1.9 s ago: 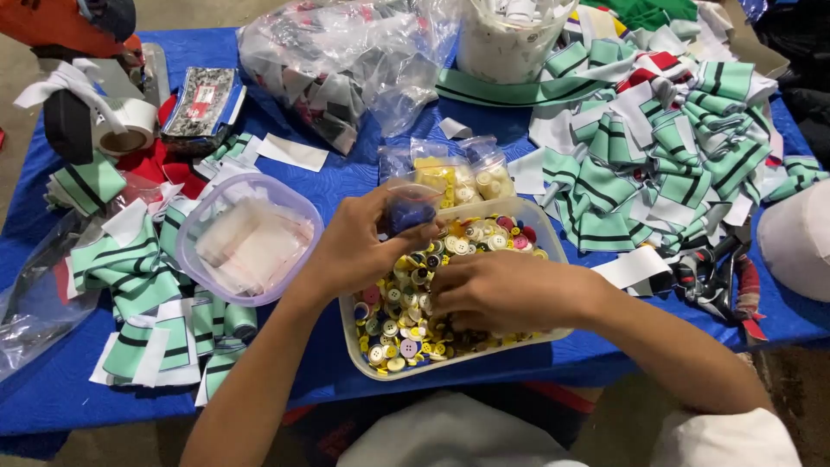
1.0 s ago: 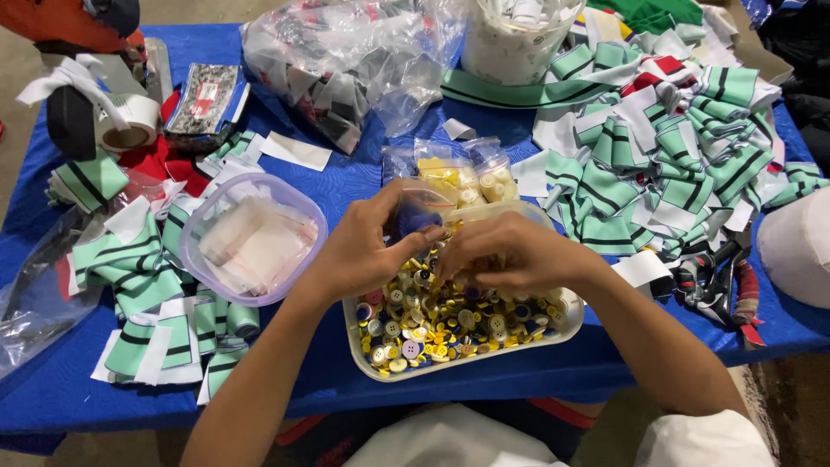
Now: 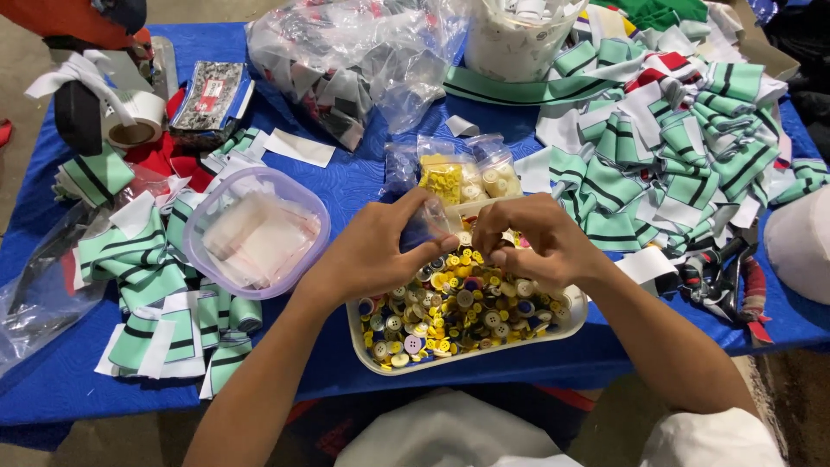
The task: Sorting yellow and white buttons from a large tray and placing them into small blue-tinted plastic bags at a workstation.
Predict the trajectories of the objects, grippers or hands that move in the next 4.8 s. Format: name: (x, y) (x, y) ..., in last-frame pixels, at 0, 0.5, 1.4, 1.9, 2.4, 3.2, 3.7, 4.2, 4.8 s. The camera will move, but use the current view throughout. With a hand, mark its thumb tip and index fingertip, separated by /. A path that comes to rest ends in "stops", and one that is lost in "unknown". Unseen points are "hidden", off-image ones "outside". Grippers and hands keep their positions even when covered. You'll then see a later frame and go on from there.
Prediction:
small clear zip bag of blue buttons: (427, 226) (433, 239) (438, 235) (424, 214) (416, 206) (425, 226) (433, 240) (431, 230) (431, 222)
left hand: (454, 246)/(447, 216) (456, 264)/(450, 235) (449, 272)/(457, 225) (444, 249)/(442, 205) (439, 232)/(434, 199) (447, 253)/(451, 215) (450, 272)/(452, 248) (450, 258)/(457, 228) (445, 253)/(455, 202)
right hand: (490, 257)/(483, 255) (472, 233)/(464, 226) (483, 206)/(468, 201) (466, 236)/(448, 232) (477, 281)/(456, 279) (476, 246)/(469, 237) (474, 237)/(458, 232) (479, 232)/(463, 225) (483, 283)/(466, 281)

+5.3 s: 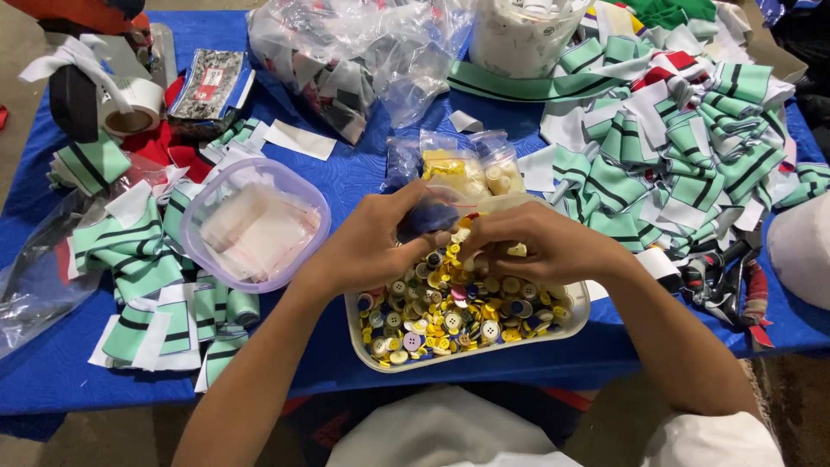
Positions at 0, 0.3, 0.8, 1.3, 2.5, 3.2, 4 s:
small clear zip bag of blue buttons: (432, 211) (434, 213) (441, 232) (440, 239) (435, 210) stops
left hand: (454, 241)/(452, 208) (452, 241)/(456, 210) (458, 262)/(457, 220) (458, 275)/(453, 244) (449, 239)/(456, 205) (449, 238)/(457, 199) (446, 235)/(453, 197)
right hand: (480, 266)/(461, 265) (475, 290)/(459, 287) (494, 240)/(476, 236) (494, 219)/(476, 211) (478, 289)/(465, 278) (474, 274)/(466, 264) (473, 253)/(455, 255)

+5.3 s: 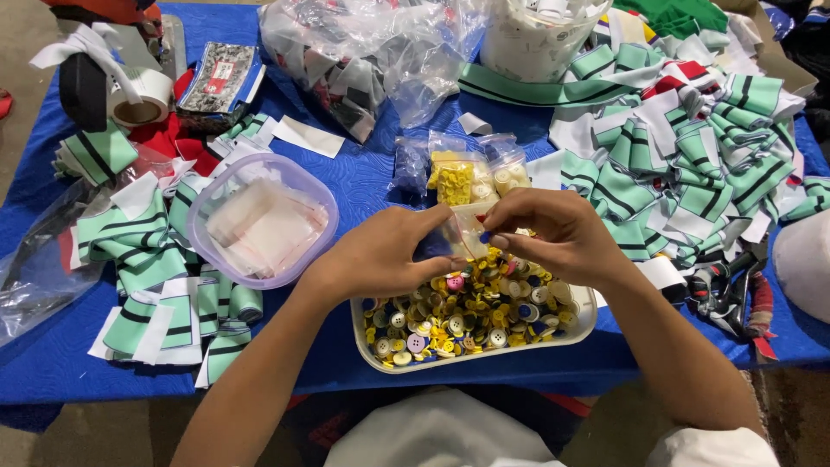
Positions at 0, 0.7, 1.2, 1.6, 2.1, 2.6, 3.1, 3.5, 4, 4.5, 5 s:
small clear zip bag of blue buttons: (450, 235) (437, 216) (446, 219) (448, 213) (445, 213) (442, 210) (444, 209) (444, 209) (442, 210) stops
left hand: (460, 263)/(453, 238) (460, 248)/(459, 209) (458, 250)/(469, 207) (464, 241)/(471, 202) (461, 242)/(468, 205) (459, 237)/(461, 208) (458, 240)/(461, 209) (459, 240)/(459, 212) (462, 233)/(467, 202) (459, 238)/(464, 203) (461, 250)/(458, 217)
right hand: (498, 239)/(486, 227) (501, 235)/(487, 226) (518, 246)/(519, 244) (503, 281)/(496, 245) (478, 295)/(459, 261) (490, 254)/(463, 235) (486, 259)/(464, 250) (480, 265)/(472, 263) (483, 290)/(469, 277) (482, 295)/(466, 287) (488, 281)/(482, 276)

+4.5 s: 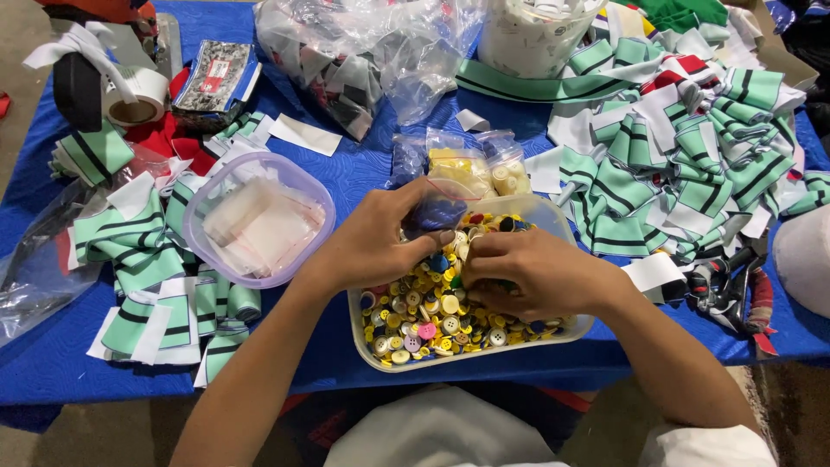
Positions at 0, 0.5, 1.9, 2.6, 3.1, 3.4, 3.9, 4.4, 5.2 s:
small clear zip bag of blue buttons: (438, 209) (436, 214) (443, 245) (452, 241) (449, 208) (443, 214) (441, 209) (444, 206) (437, 198)
left hand: (456, 237)/(461, 201) (458, 249)/(455, 215) (469, 263)/(477, 228) (460, 268)/(476, 228) (451, 236)/(456, 208) (452, 235)/(453, 204) (460, 249)/(462, 200) (458, 250)/(461, 197) (456, 237)/(456, 201)
right hand: (480, 294)/(464, 285) (486, 279)/(480, 274) (485, 248)/(476, 241) (492, 248)/(477, 236) (508, 236)/(496, 224) (482, 298)/(475, 285) (491, 315)/(471, 298) (493, 274)/(475, 269) (500, 258)/(480, 259)

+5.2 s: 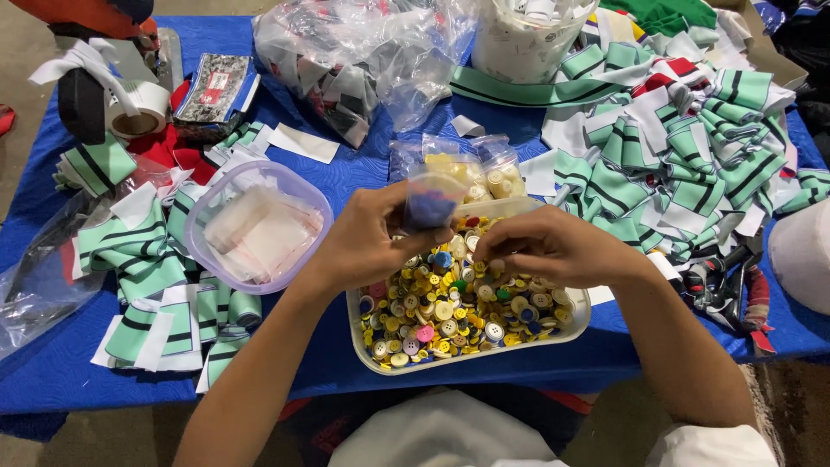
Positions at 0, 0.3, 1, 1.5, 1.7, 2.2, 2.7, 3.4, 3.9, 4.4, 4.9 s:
small clear zip bag of blue buttons: (432, 202) (429, 204) (430, 201) (425, 203) (424, 203) (432, 228) (449, 263) (458, 240) (452, 226) (453, 222) (439, 220)
left hand: (451, 239)/(451, 205) (445, 232)/(444, 206) (451, 238)/(453, 192) (447, 236)/(446, 183) (451, 238)/(452, 187) (453, 259)/(462, 212) (460, 291)/(462, 243) (468, 264)/(467, 228) (463, 256)/(468, 227) (465, 244)/(467, 224) (459, 237)/(458, 227)
right hand: (495, 259)/(476, 261) (504, 239)/(474, 236) (493, 237)/(469, 231) (495, 247)/(468, 236) (494, 255)/(466, 240) (486, 269)/(465, 262) (503, 253)/(491, 239) (488, 237)/(479, 219) (488, 218)/(481, 219) (495, 214)/(482, 212) (511, 285)/(493, 268)

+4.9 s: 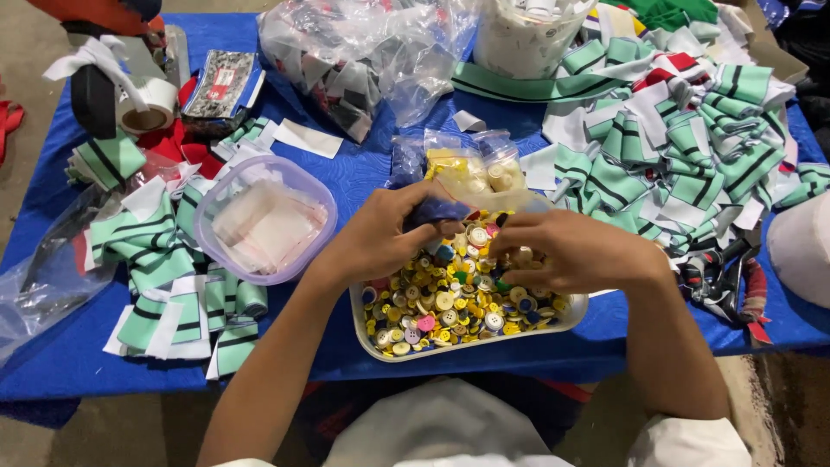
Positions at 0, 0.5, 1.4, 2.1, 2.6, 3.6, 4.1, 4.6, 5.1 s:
left hand: (457, 227)/(457, 217) (458, 224)/(450, 211) (456, 232)/(456, 201) (448, 227)/(455, 181) (452, 218)/(455, 188) (450, 220)/(456, 189) (449, 221)/(456, 189) (462, 229)/(459, 213) (466, 247)/(461, 214)
right hand: (508, 275)/(492, 258) (500, 255)/(469, 249) (489, 225)/(480, 227) (482, 249)/(456, 235) (486, 221)/(457, 214) (484, 234)/(464, 225) (478, 236)/(463, 237) (491, 214)/(484, 202) (499, 206)/(486, 190)

